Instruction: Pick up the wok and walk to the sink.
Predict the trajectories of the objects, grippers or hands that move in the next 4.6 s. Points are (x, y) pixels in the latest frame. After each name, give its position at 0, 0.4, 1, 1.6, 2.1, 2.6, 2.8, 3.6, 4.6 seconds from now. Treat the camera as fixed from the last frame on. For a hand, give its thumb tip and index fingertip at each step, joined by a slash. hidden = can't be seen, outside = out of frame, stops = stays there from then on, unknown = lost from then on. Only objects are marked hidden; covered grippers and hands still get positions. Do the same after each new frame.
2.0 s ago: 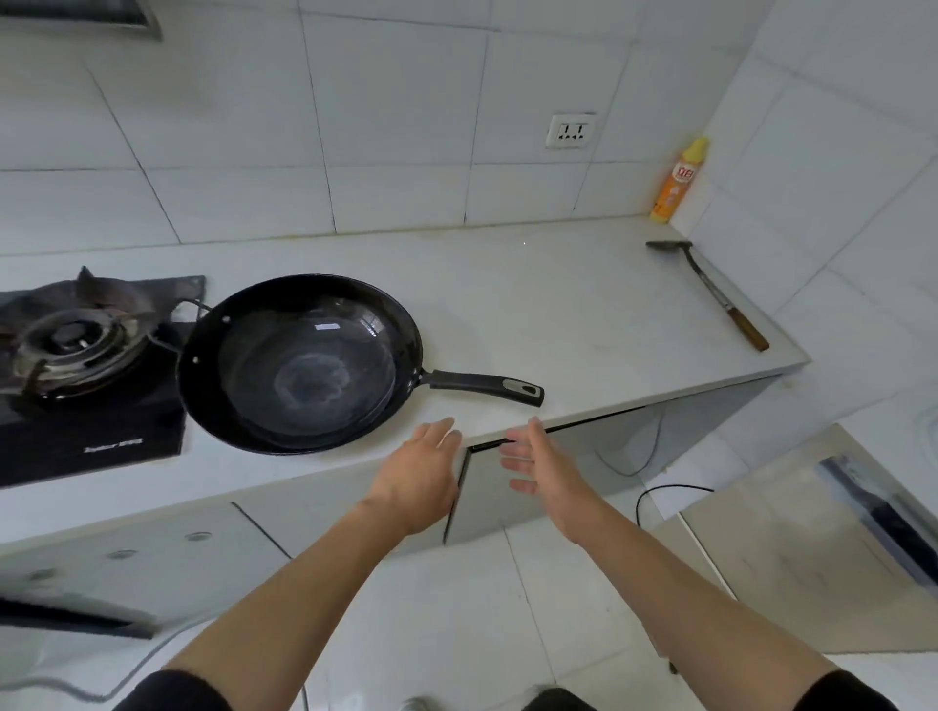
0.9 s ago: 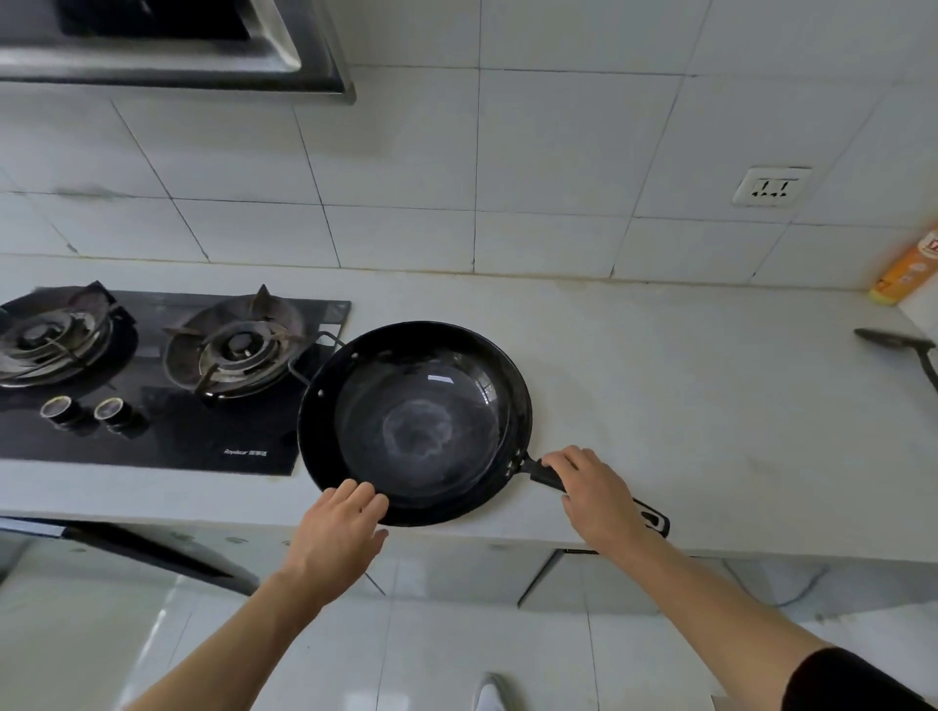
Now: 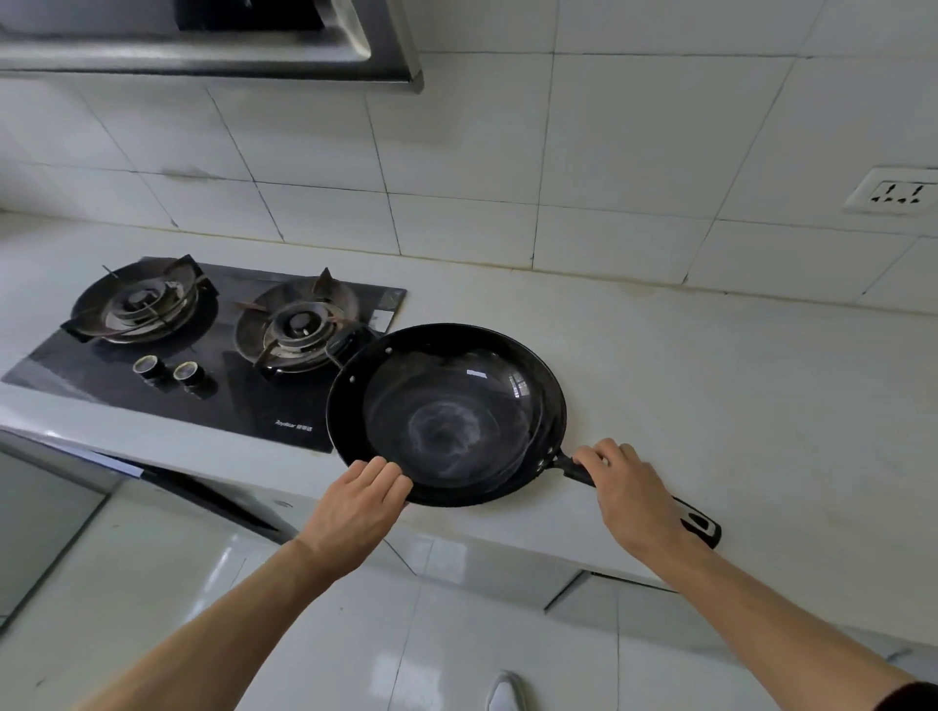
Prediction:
black wok with long handle: (446, 415) (346, 390) outside outside outside outside outside outside outside
left hand: (391, 507)/(396, 500) (300, 482)/(296, 480) outside outside outside outside outside outside outside
right hand: (625, 504)/(585, 471) (551, 460)/(508, 432) (172, 406)/(98, 385) outside outside outside outside outside outside

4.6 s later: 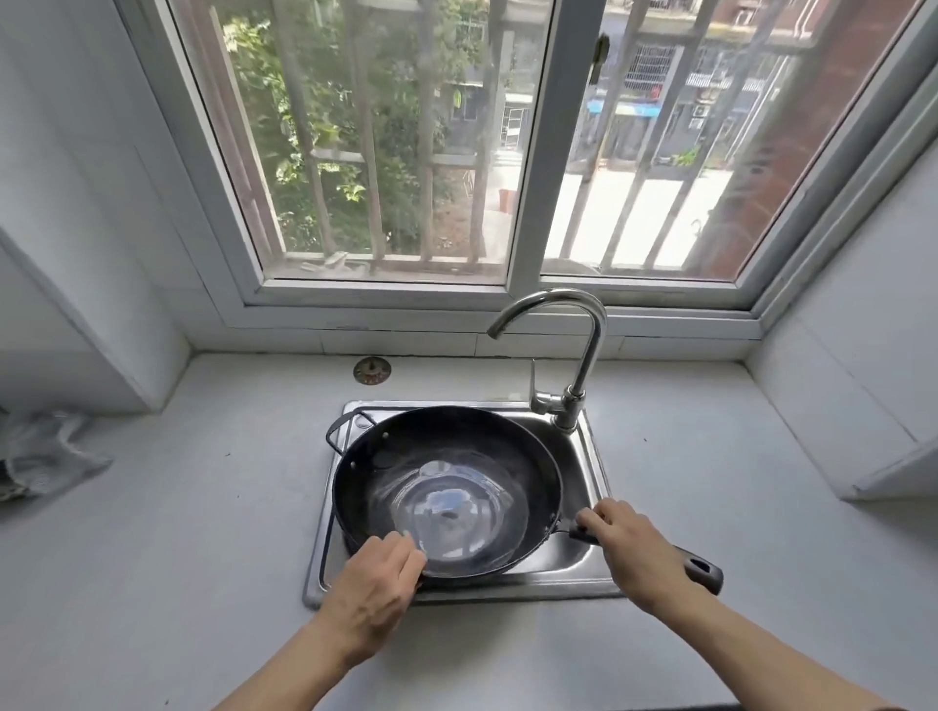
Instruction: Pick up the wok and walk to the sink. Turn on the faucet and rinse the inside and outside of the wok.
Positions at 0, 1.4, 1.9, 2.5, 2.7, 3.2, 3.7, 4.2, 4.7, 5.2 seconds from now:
black wok with long handle: (447, 493) (467, 490) (460, 488) (460, 483) (458, 484) (459, 488) stops
left hand: (397, 585)/(408, 581) (438, 472)/(425, 462) (435, 448)/(426, 440) (428, 452)/(423, 443) (425, 449)/(420, 439) (415, 453)/(411, 442) (413, 457)/(408, 446) (411, 461)/(407, 449) stops
right hand: (636, 572)/(588, 539) (569, 485)/(570, 474) (536, 425)/(525, 384) (552, 422)/(530, 393) (554, 418)/(531, 392) (555, 425)/(532, 403) stops

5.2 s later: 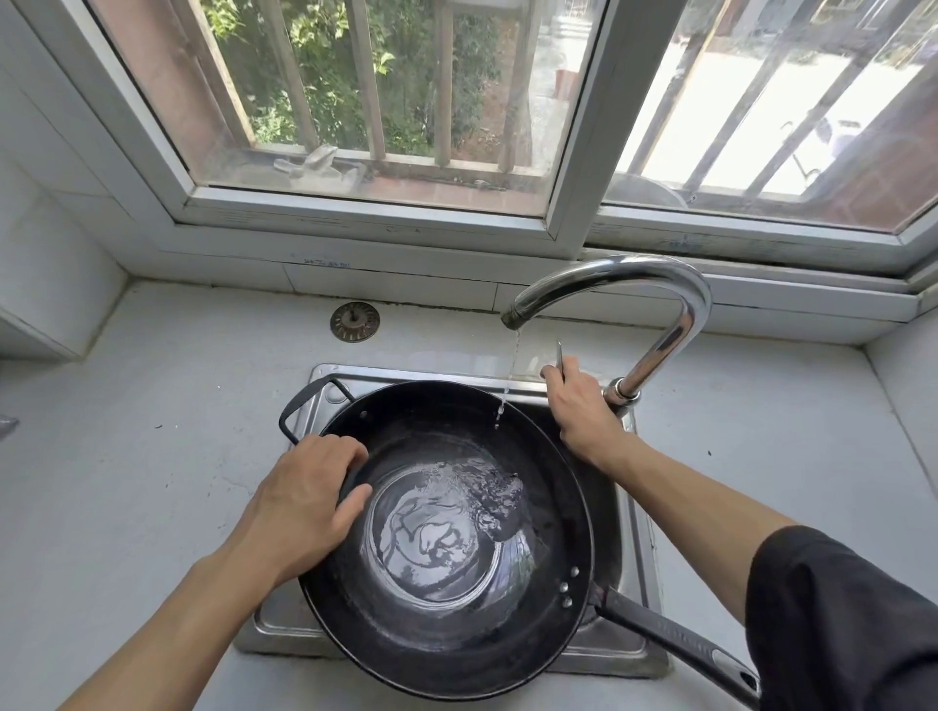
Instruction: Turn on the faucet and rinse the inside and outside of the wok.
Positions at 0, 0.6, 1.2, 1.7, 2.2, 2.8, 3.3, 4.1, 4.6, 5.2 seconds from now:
black wok with long handle: (446, 540) (445, 539) (444, 539) (444, 534) (440, 533) (446, 532) (448, 534) (450, 510) (530, 510) (550, 488)
chrome faucet lever: (561, 364) (560, 363) (561, 383) (561, 383) (561, 383) (561, 383) (561, 383) hidden hidden hidden
left hand: (369, 490)/(365, 467) (370, 487)/(366, 463) (358, 497)/(356, 477) (310, 475)/(356, 449) (306, 452)/(368, 406) (296, 476)/(368, 419) (296, 484)/(382, 416) (266, 524)/(321, 424) (350, 506)/(397, 423) (373, 495)/(414, 414)
right hand: (586, 422)/(556, 391) (586, 421)/(554, 390) (567, 466)/(556, 413) (594, 629)/(589, 560) (620, 626)/(587, 566) (638, 611)/(597, 554) (643, 601)/(599, 550) (681, 555)/(623, 499) (808, 579)/(719, 513) (824, 563)/(737, 496)

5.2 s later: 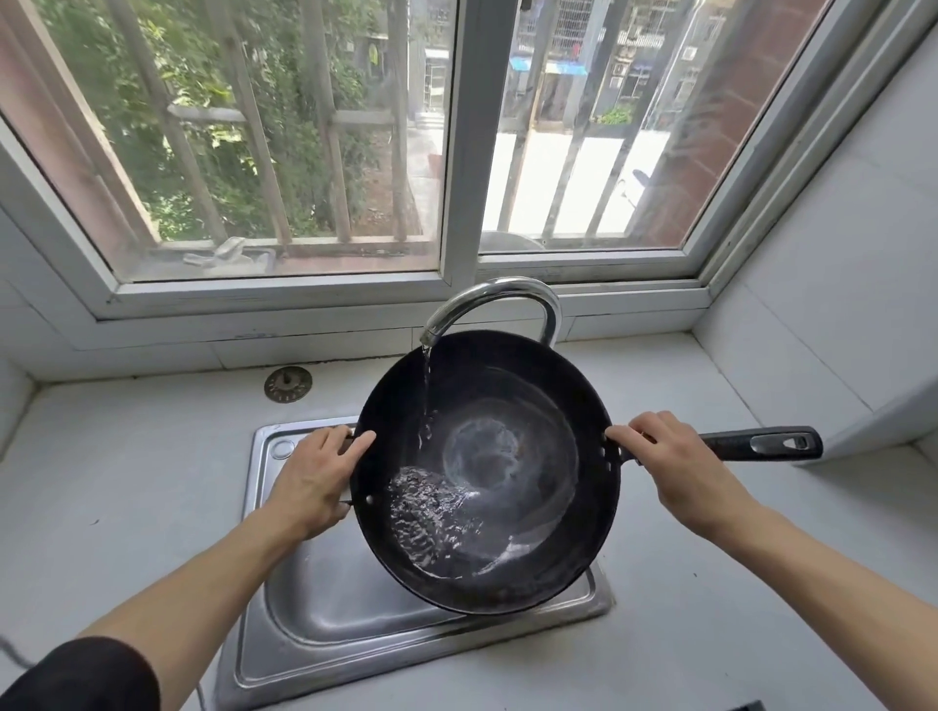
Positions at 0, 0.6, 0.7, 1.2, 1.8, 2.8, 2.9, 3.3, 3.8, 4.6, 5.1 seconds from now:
black wok with long handle: (485, 472) (487, 474) (495, 476) (517, 479) (497, 481) (416, 414) (418, 412) (436, 406) (469, 404) (455, 413) (355, 402)
left hand: (336, 526)/(361, 446) (341, 520)/(365, 444) (352, 520)/(373, 443) (380, 526)/(400, 449) (349, 526)/(379, 445) (264, 468)/(289, 390) (270, 464)/(291, 387) (289, 448)/(310, 376) (325, 439)/(348, 376) (330, 454)/(330, 393) (192, 467)/(218, 383)
right hand: (676, 467)/(613, 437) (681, 485)/(619, 445) (692, 485)/(627, 446) (738, 496)/(655, 445) (711, 512)/(633, 457) (596, 449)/(545, 408) (596, 448)/(548, 408) (612, 449)/(566, 409) (651, 444)/(604, 407) (642, 446)/(590, 407) (526, 425)/(492, 393)

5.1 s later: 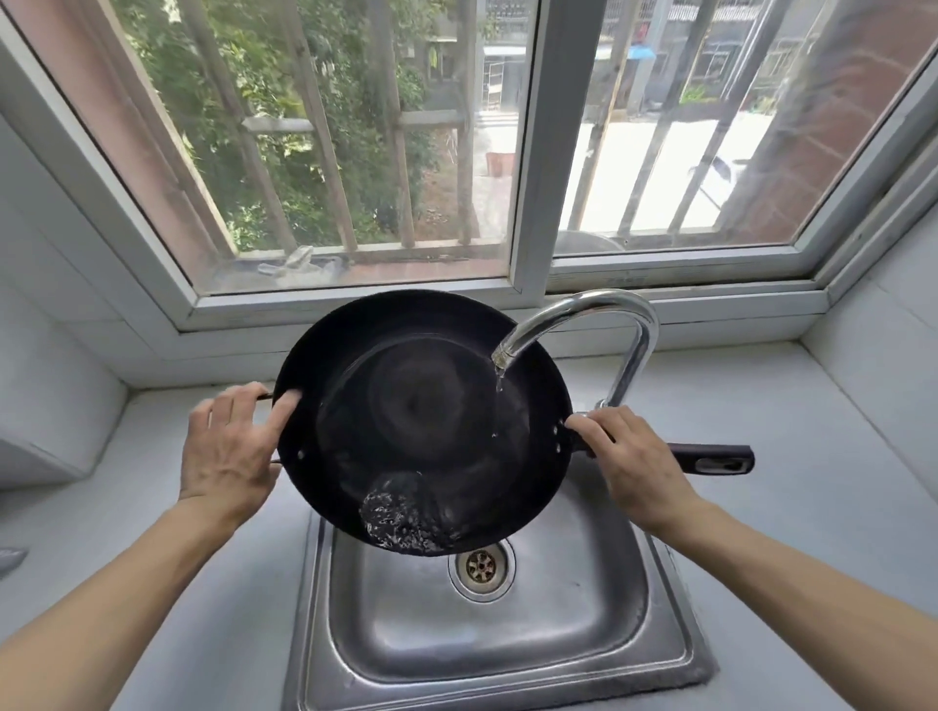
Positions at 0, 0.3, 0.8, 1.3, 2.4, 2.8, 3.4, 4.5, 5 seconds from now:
black wok with long handle: (422, 422) (393, 414) (382, 396) (401, 378) (388, 547) (379, 555) (408, 535) (522, 579) (542, 579)
left hand: (261, 484)/(286, 399) (221, 474)/(251, 391) (197, 445)/(231, 369) (228, 429)/(255, 353) (199, 556)/(262, 437) (163, 579)/(233, 484) (198, 562)/(267, 478) (329, 597)/(381, 521) (351, 591)/(406, 516)
right hand: (611, 454)/(573, 417) (580, 440)/(541, 405) (564, 432)/(531, 400) (576, 410)/(549, 388) (588, 531)/(546, 480) (568, 534)/(524, 484) (577, 513)/(541, 471) (741, 541)/(671, 512) (788, 533)/(705, 506)

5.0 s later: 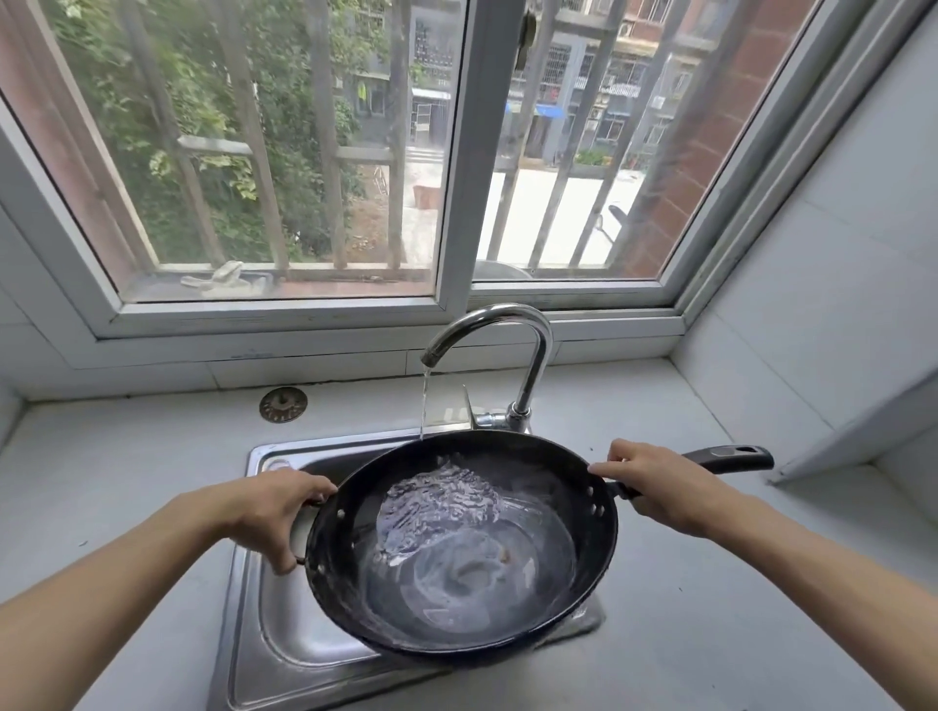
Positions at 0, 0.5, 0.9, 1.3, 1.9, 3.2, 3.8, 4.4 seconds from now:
black wok with long handle: (462, 544) (448, 537) (444, 533) (451, 529) (394, 530) (318, 512) (298, 496) (314, 447)
left hand: (289, 569)/(340, 505) (288, 572)/(331, 493) (289, 577)/(330, 497) (307, 579)/(343, 490) (213, 572)/(256, 508) (102, 557)/(156, 455) (76, 556)/(128, 439) (67, 522)/(138, 403)
right hand: (643, 489)/(587, 475) (627, 481)/(579, 468) (629, 473)/(585, 463) (633, 465)/(586, 455) (546, 465)/(515, 458) (480, 473)/(442, 442) (462, 461)/(429, 432) (484, 448)/(453, 410)

